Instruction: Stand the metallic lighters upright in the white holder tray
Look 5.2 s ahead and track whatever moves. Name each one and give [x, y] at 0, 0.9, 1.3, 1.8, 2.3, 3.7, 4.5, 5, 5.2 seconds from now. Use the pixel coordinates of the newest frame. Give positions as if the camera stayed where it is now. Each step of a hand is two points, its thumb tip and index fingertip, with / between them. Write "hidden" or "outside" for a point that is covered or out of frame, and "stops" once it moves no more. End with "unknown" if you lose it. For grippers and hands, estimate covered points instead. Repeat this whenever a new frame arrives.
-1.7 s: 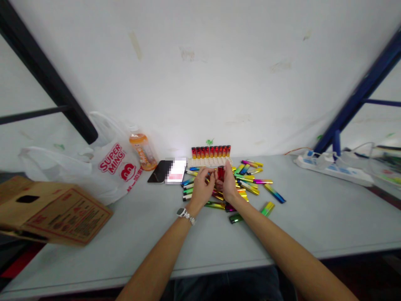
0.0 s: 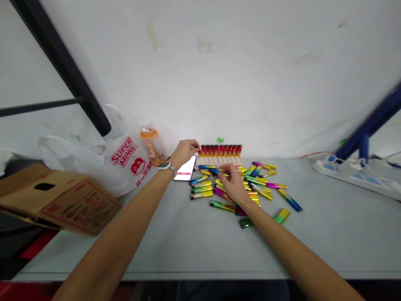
blue and gold metallic lighter: [207, 166] [207, 166] [207, 166] [207, 166] [203, 167] hidden hidden [237, 172] [237, 169]
left hand: [200, 150]/[201, 149] [201, 147]/[202, 146] [196, 154]/[200, 146] [201, 166]/[202, 169] [197, 167]/[200, 169] [227, 170]/[229, 173] [228, 171]/[230, 174] [228, 172]/[231, 174] [226, 172]/[228, 172]
right hand: [220, 173]/[221, 169] [219, 174]/[218, 176] [219, 175]/[218, 176] [214, 169]/[213, 168] [207, 170]/[208, 168] [230, 171]/[229, 180] [229, 169]/[229, 181] [228, 170]/[228, 178] [229, 167]/[227, 171]

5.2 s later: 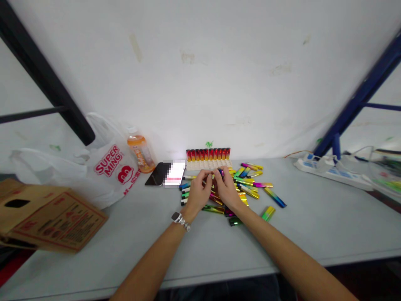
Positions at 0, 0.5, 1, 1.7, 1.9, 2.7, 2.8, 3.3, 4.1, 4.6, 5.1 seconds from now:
blue and gold metallic lighter: [221, 173] [198, 167] [186, 159] stops
blue and gold metallic lighter: hidden [205, 175] [205, 175] [205, 175] [205, 173] [208, 167] [210, 165] [221, 177] stops
left hand: [212, 176]/[214, 175] [196, 183]/[196, 187] [180, 179]/[180, 186] [186, 181]/[186, 188] [189, 182]/[188, 189] [198, 175]/[197, 183] [199, 176]/[199, 182] [204, 177]/[204, 184] stops
right hand: [215, 171]/[214, 175] [195, 162]/[194, 160] [187, 155]/[185, 155] [185, 155]/[185, 155] [191, 162]/[187, 154] [205, 171]/[209, 173] [206, 168]/[210, 173] [221, 166]/[217, 181] [223, 168]/[218, 183] unknown

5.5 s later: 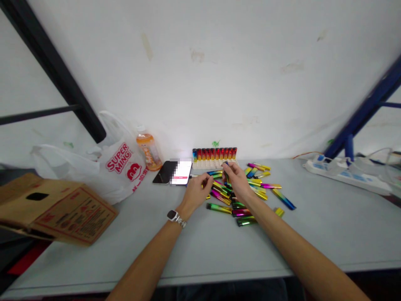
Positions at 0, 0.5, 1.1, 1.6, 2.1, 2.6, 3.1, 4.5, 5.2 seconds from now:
blue and gold metallic lighter: [225, 173] [202, 157] [198, 157] [198, 156] [199, 157] [199, 160] [201, 161] [201, 158] [199, 156]
left hand: [213, 178]/[212, 185] [212, 179]/[210, 187] [211, 178]/[209, 187] [197, 173]/[195, 182] [197, 173]/[195, 181] [198, 173]/[196, 181] [198, 173]/[197, 182] stops
right hand: [223, 165]/[223, 169] [203, 153]/[202, 151] [200, 152]/[197, 153] [199, 150]/[199, 151] [201, 150]/[198, 151] [200, 155]/[200, 154] [205, 162]/[212, 163] [204, 156]/[206, 155] [206, 160]/[204, 159]

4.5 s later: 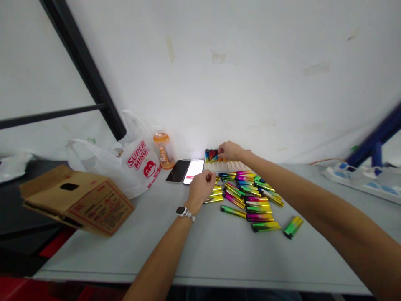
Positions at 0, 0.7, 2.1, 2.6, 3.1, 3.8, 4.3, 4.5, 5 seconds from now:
blue and gold metallic lighter: [227, 174] [227, 174] hidden [247, 179] [249, 180] [246, 179] [229, 164] [218, 157] [216, 157]
left hand: [215, 174]/[212, 182] [216, 175]/[215, 182] [223, 176]/[220, 184] [224, 176]/[220, 185] [224, 176]/[221, 186] [224, 177]/[220, 186] [219, 174]/[217, 182] [209, 171]/[208, 178] [201, 181]/[203, 181]

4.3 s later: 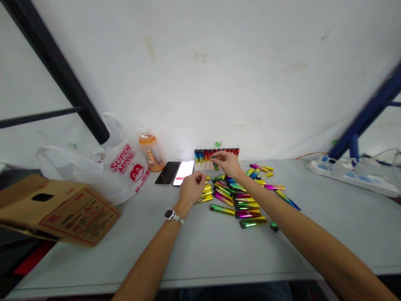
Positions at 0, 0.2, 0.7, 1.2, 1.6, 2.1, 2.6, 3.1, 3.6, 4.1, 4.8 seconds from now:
blue and gold metallic lighter: [216, 164] [206, 157] stops
blue and gold metallic lighter: hidden [199, 184] [199, 184] [199, 184] [199, 178] [203, 174] [209, 182] [209, 182] [209, 182] [208, 184] [212, 160]
left hand: [206, 175]/[204, 183] [196, 172]/[196, 179] [189, 182]/[191, 182] [189, 189]/[191, 186] [199, 182]/[198, 181] [205, 168]/[206, 173] [214, 179]/[212, 188] [218, 178]/[211, 190] [214, 180]/[212, 188] [205, 173]/[212, 181] [201, 169]/[200, 171]
right hand: [212, 160]/[212, 159] [207, 154]/[206, 152] [206, 154]/[203, 154] [205, 162]/[201, 156] [212, 170]/[208, 169] [221, 175]/[218, 174] [218, 179]/[215, 179] [217, 181]/[215, 182] [217, 183]/[213, 181] [211, 190]/[206, 178] [211, 157]/[215, 157]

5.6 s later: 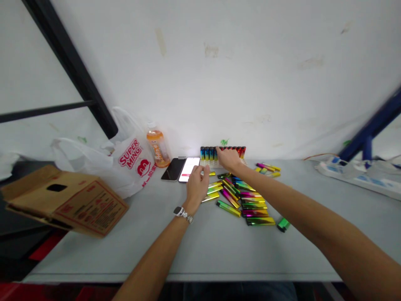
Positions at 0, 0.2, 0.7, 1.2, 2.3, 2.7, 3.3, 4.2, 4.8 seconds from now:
blue and gold metallic lighter: hidden hidden [237, 180] [236, 175] [220, 176] [218, 176] [219, 177] [224, 179] [224, 152]
left hand: [208, 166]/[209, 174] [208, 167]/[210, 175] [220, 174]/[219, 179] [223, 174]/[222, 179] [226, 174]/[221, 185] [224, 173]/[221, 183] [224, 176]/[221, 184] [211, 165]/[222, 175] [211, 166]/[217, 177]
right hand: [220, 154]/[218, 150] [220, 157]/[218, 145] [245, 179]/[241, 178] [239, 184]/[237, 178] [232, 183]/[228, 178] [231, 184]/[226, 181] [231, 184]/[226, 181] [226, 184]/[227, 181] [227, 153]/[223, 152]

